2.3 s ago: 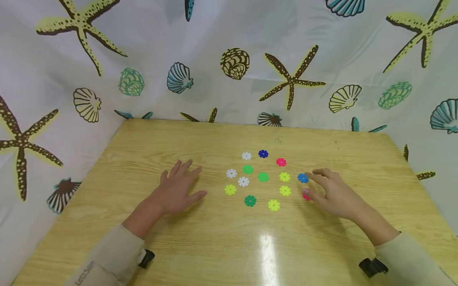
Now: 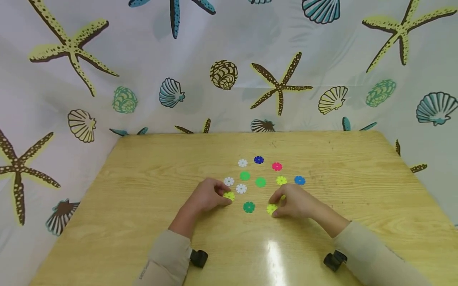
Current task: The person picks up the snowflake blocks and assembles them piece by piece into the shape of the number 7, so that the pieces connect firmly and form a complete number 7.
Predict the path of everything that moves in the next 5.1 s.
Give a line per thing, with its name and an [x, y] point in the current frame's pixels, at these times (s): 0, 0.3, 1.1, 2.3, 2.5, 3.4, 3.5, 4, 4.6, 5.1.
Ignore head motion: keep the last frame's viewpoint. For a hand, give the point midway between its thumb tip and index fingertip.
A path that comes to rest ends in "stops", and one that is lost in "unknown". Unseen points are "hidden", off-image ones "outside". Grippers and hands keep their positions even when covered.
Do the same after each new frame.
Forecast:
yellow snowflake block: [229, 196] [229, 196] [230, 187] [236, 189] [236, 189] [244, 195] stops
yellow snowflake block: [272, 209] [272, 208] [268, 198] [259, 194] [258, 195] [253, 197] [252, 197] [251, 194] [253, 191] [254, 191]
left hand: [219, 191] [218, 191] [217, 179] [224, 181] [225, 181] [233, 186] [232, 186] [234, 185] [237, 185] [238, 189]
right hand: [255, 202] [256, 203] [252, 192] [246, 189] [244, 189] [242, 192] [241, 192] [239, 190] [241, 187] [241, 186]

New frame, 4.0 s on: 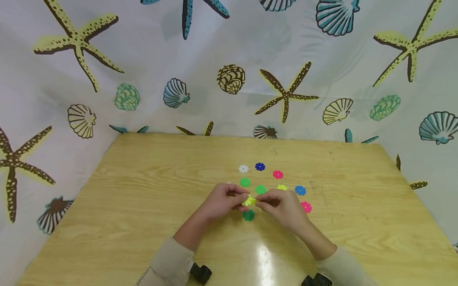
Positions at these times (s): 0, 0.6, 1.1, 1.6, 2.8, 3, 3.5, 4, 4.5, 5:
yellow snowflake block: [248, 201] [248, 198] [247, 200] [240, 195] [235, 192] stops
yellow snowflake block: [253, 201] [255, 198] [256, 198] [250, 196] stops
dark green snowflake block: [248, 214] [248, 214] [248, 214] [248, 214] [249, 214] [250, 214] [250, 216] [253, 209] [257, 202] [257, 200]
right hand: [241, 197] [244, 194] [243, 192] [242, 192] [236, 208] [237, 207] [239, 207] [241, 202] [246, 195] [248, 194]

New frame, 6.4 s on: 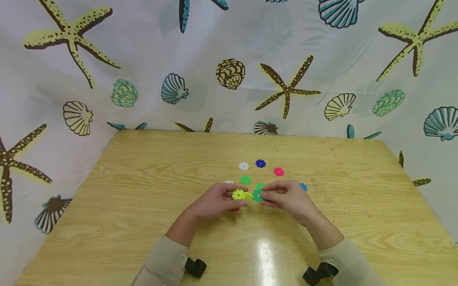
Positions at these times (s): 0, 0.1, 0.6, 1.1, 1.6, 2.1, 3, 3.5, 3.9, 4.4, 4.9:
yellow snowflake block: [238, 195] [238, 194] [239, 194] [237, 194] [239, 194] [235, 198] [224, 190] [220, 188] stops
yellow snowflake block: [248, 196] [248, 196] [248, 197] [247, 198] [248, 197] [244, 198] [233, 190] stops
dark green snowflake block: [258, 195] [258, 196] [258, 196] [257, 198] [258, 196] [252, 198] [243, 190] stops
right hand: [247, 188] [246, 188] [246, 189] [244, 191] [245, 189] [245, 190] [235, 181] [230, 183] [228, 186] stops

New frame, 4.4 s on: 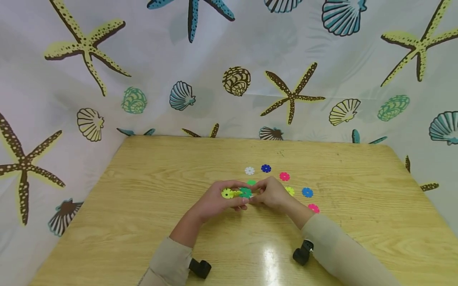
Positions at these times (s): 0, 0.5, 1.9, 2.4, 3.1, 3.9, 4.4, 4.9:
right hand: [235, 190] [236, 191] [238, 188] [241, 188] [244, 187] [244, 186] [242, 188] [242, 189]

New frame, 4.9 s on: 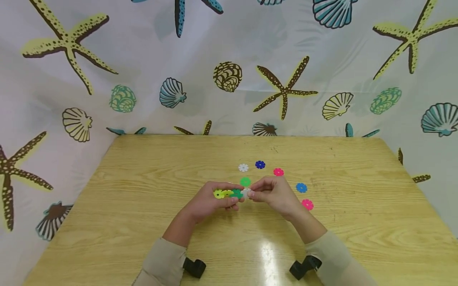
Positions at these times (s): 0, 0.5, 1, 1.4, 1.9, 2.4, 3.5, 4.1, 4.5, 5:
light green snowflake block: hidden hidden [262, 187] [262, 187] [262, 187] [262, 187] [262, 190] [255, 192] stops
right hand: [235, 187] [235, 185] [236, 184] [237, 183] [247, 179] [248, 180] [249, 186] [242, 187] stops

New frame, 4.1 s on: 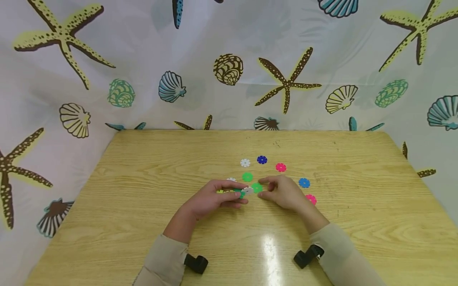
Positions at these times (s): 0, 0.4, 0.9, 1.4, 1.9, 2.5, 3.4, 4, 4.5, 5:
yellow snowflake block: [220, 191] [220, 192] [220, 192] [221, 192] [219, 191] [219, 191] [220, 190] [221, 191] [222, 196] [217, 210]
yellow snowflake block: hidden hidden hidden hidden hidden hidden hidden [229, 190] [230, 194] [223, 206]

